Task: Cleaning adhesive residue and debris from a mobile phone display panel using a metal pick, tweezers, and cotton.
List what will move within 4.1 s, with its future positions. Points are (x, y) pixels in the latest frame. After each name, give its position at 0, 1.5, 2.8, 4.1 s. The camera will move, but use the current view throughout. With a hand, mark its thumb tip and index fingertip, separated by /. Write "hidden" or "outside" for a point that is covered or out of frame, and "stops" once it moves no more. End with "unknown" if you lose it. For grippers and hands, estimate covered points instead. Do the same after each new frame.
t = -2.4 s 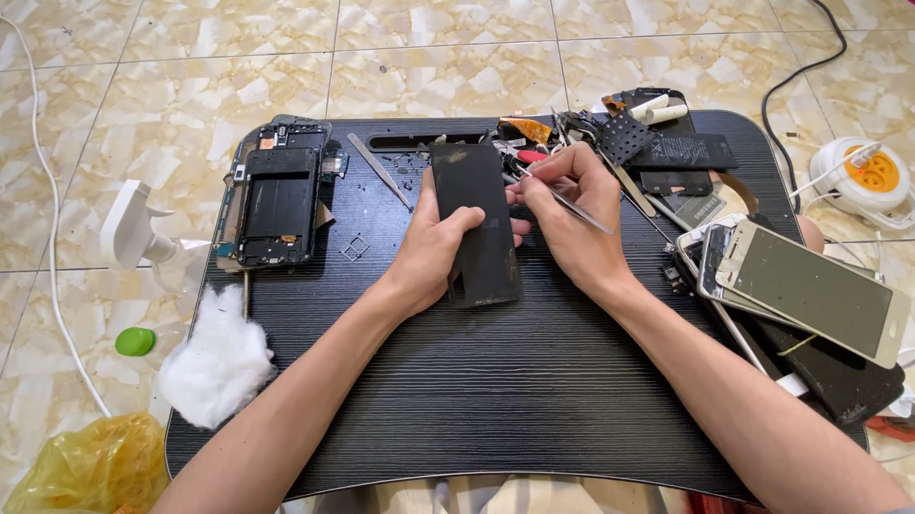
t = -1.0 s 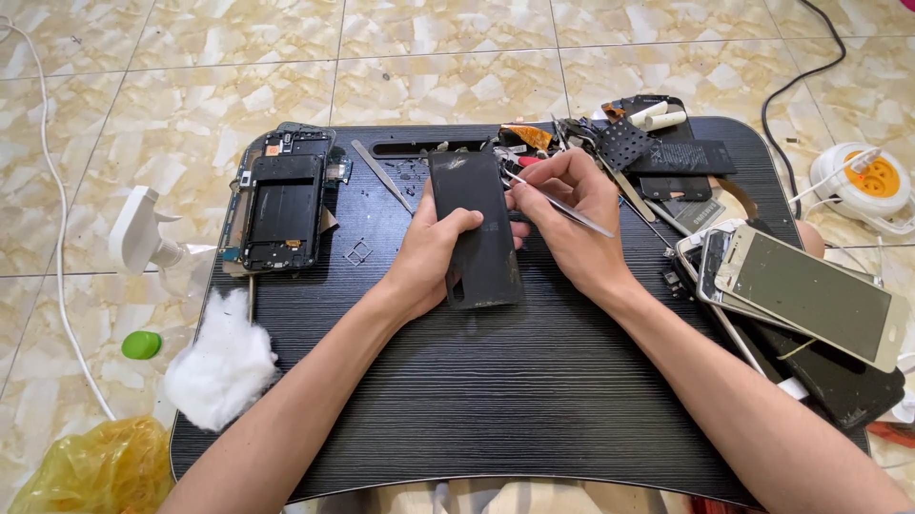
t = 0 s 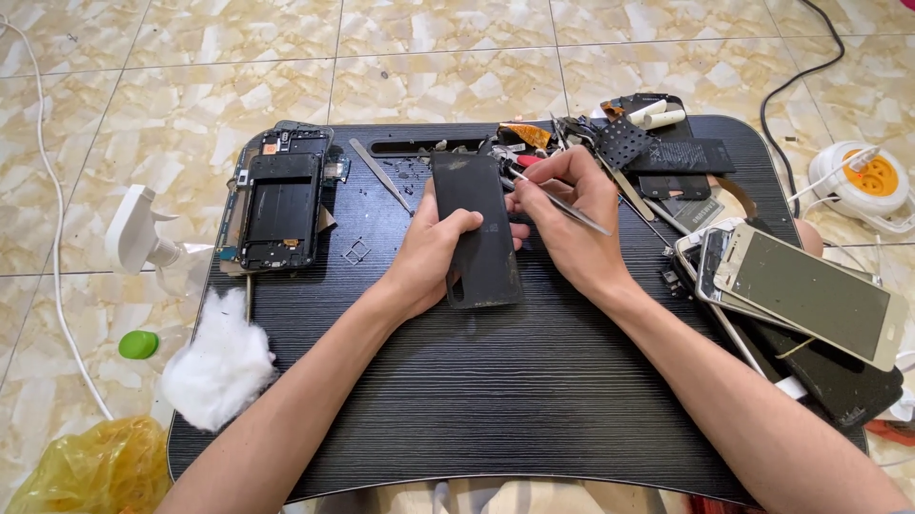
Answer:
metal tweezers: (558, 203) (555, 201) (562, 206) (598, 202)
left hand: (486, 209)/(473, 169) (486, 212)/(473, 164) (492, 231)/(486, 165) (477, 215)/(468, 164)
right hand: (520, 187)/(527, 180) (515, 184)/(524, 178) (520, 181)/(521, 187) (542, 175)/(548, 165)

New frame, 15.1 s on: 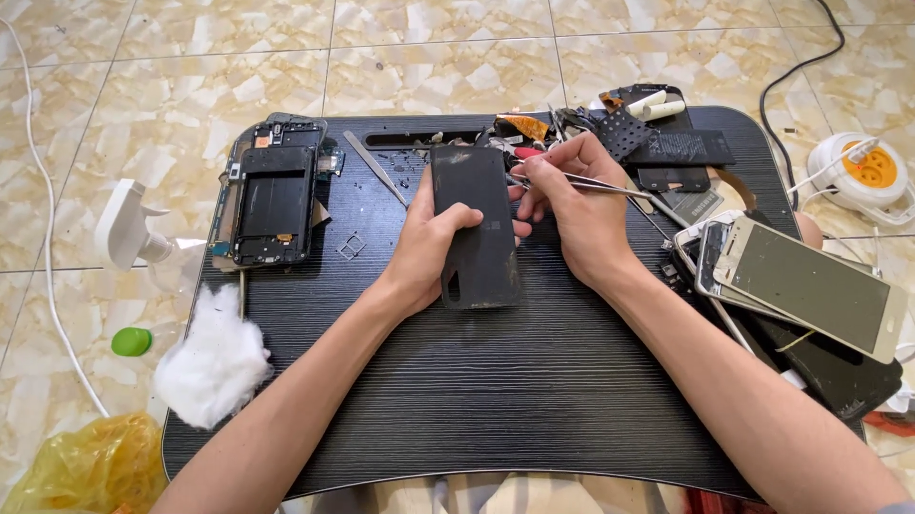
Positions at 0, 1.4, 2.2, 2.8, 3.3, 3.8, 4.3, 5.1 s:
left hand: (480, 211)/(471, 152) (484, 216)/(475, 150) (478, 199)/(457, 163) (502, 212)/(470, 155) (483, 212)/(466, 166) (496, 213)/(467, 158) (500, 216)/(485, 161) (496, 221)/(481, 165)
right hand: (530, 159)/(544, 162) (529, 160)/(544, 160) (517, 170)/(534, 174) (527, 161)/(542, 160) (520, 179)/(532, 178) (524, 165)/(538, 168) (531, 159)/(545, 163) (527, 167)/(541, 172)

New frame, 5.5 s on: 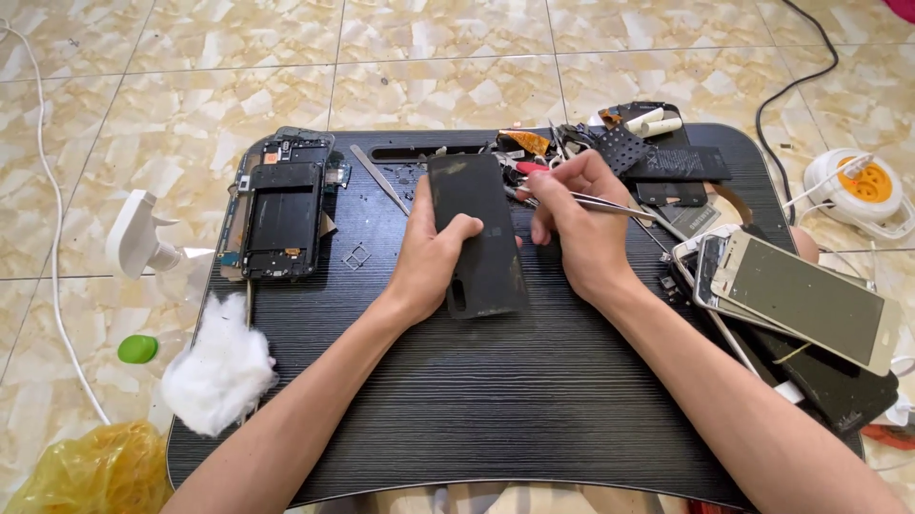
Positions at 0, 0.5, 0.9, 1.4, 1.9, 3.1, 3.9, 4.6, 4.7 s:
left hand: (490, 221)/(477, 184) (504, 234)/(490, 180) (497, 231)/(485, 185) (500, 231)/(487, 181) (498, 233)/(485, 181) (481, 224)/(474, 191) stops

